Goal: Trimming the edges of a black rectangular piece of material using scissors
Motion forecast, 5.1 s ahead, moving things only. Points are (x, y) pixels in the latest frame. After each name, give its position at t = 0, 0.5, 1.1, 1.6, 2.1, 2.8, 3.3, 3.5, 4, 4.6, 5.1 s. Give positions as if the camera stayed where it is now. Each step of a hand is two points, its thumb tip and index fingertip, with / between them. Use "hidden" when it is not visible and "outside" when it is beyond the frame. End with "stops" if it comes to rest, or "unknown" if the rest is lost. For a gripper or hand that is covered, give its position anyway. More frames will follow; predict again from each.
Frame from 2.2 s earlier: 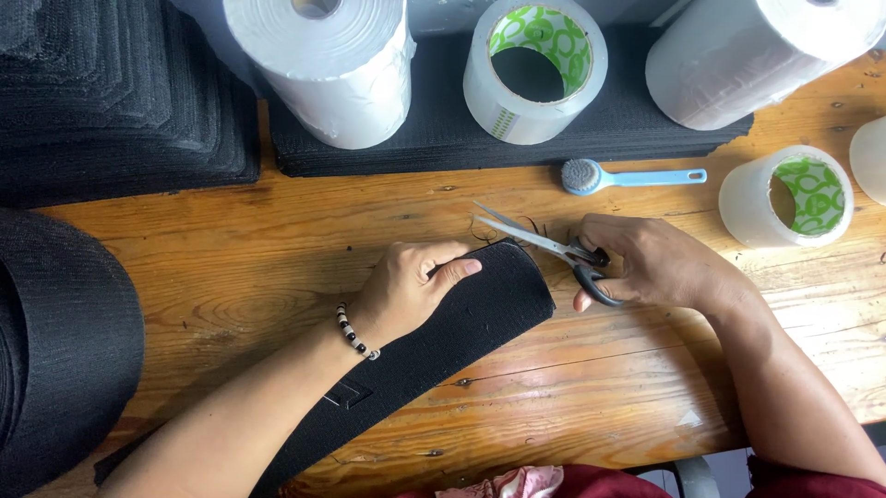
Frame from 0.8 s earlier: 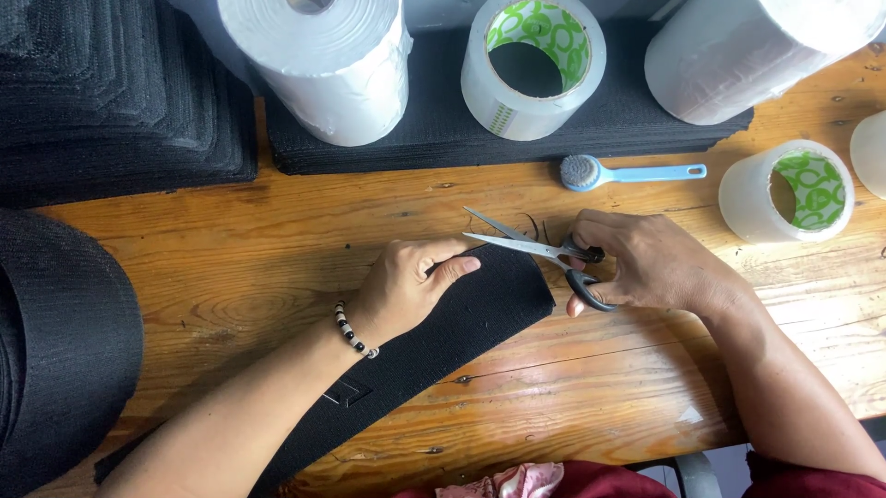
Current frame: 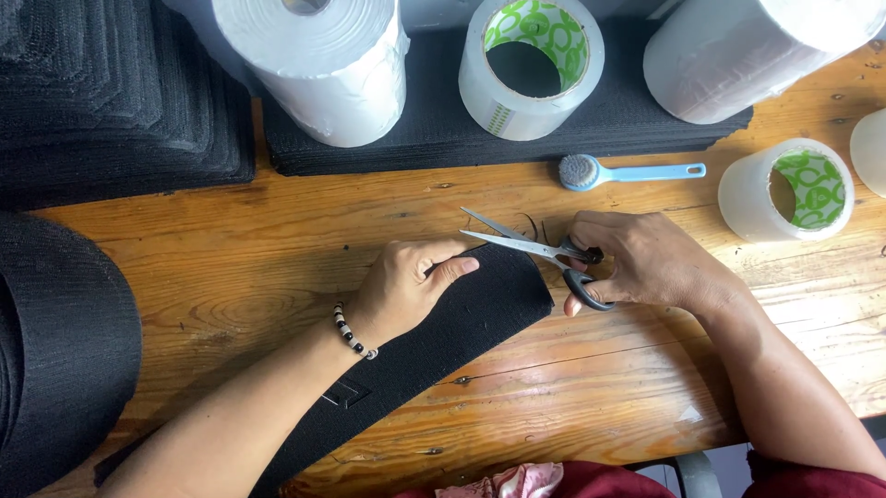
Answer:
left hand: (474, 254)/(463, 270) (472, 253)/(468, 265) (477, 255)/(469, 263) (474, 265)/(470, 258) (472, 265)/(472, 252) (473, 265)/(476, 253) stops
right hand: (560, 310)/(588, 264) (561, 310)/(596, 262) (557, 308)/(587, 261) (571, 295)/(596, 263) (577, 307)/(592, 263) (567, 311)/(584, 268) (556, 312)/(584, 261) stops

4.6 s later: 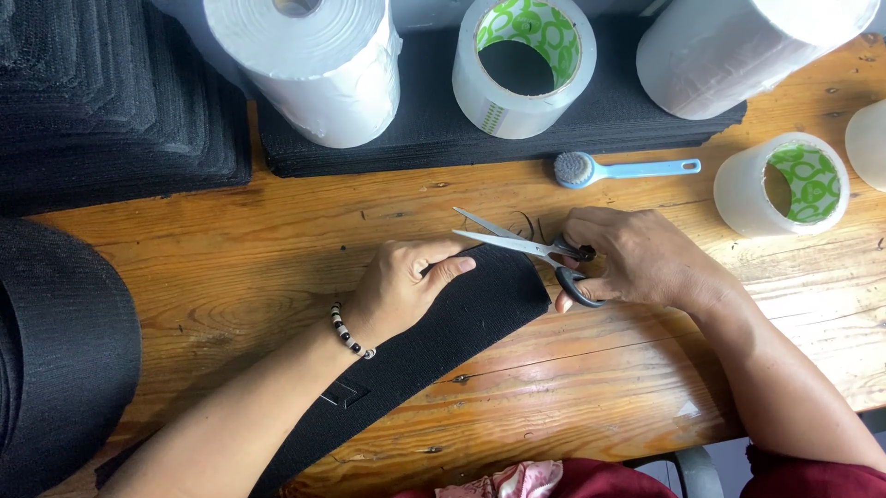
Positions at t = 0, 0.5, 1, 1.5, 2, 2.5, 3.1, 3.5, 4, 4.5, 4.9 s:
right hand: (554, 309)/(584, 257) (555, 312)/(580, 261) (564, 289)/(586, 254) (576, 310)/(594, 267) (569, 313)/(590, 267) stops

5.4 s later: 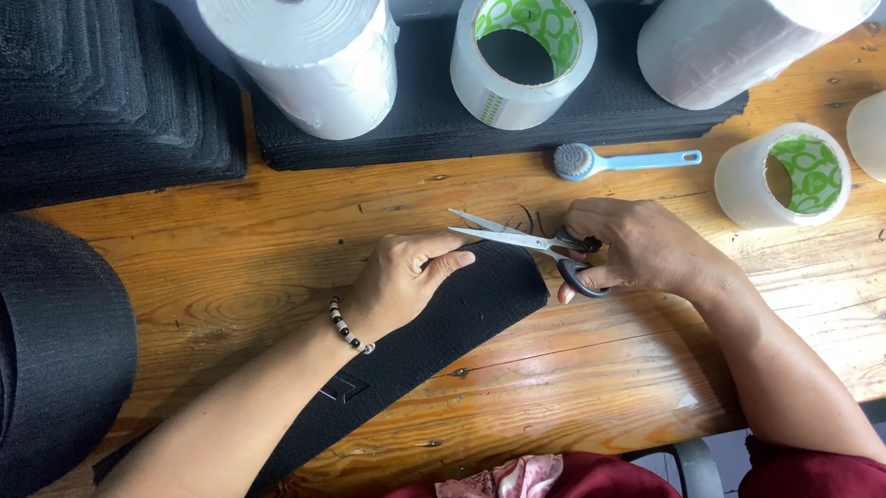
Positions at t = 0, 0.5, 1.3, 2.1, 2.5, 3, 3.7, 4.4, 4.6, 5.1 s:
black-handled scissors: (545, 243) (571, 230) (556, 250) (551, 249) (550, 247) (550, 245) (547, 246) stops
left hand: (470, 247)/(483, 242) (466, 256)/(466, 249) (464, 256)/(469, 242) (465, 255)/(468, 251) (463, 254)/(466, 250) (464, 252)/(471, 245) (467, 251)/(475, 243) stops
right hand: (562, 295)/(586, 248) (584, 290)/(599, 250) (570, 312)/(587, 266) (565, 308)/(584, 265) (565, 305)/(589, 260) (559, 307)/(586, 255) stops

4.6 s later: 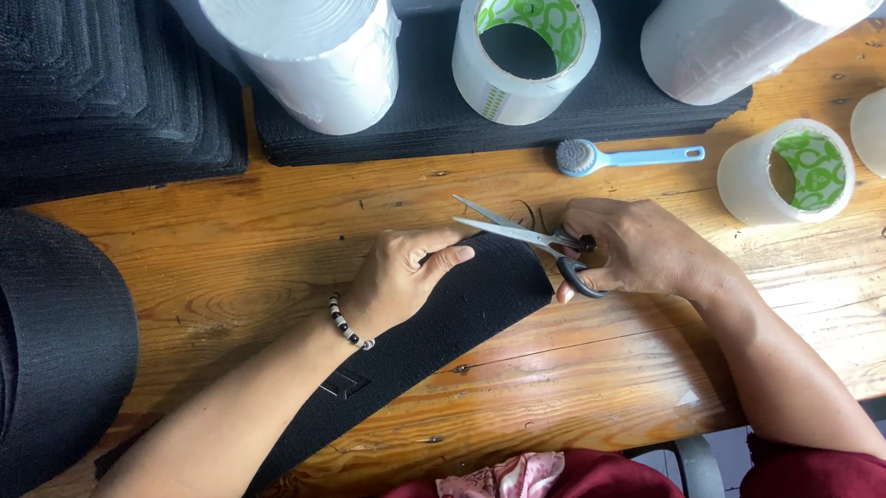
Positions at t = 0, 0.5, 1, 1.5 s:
right hand: (552, 299)/(582, 252) (556, 302)/(579, 252) (555, 298)/(583, 250) (562, 279)/(585, 244)

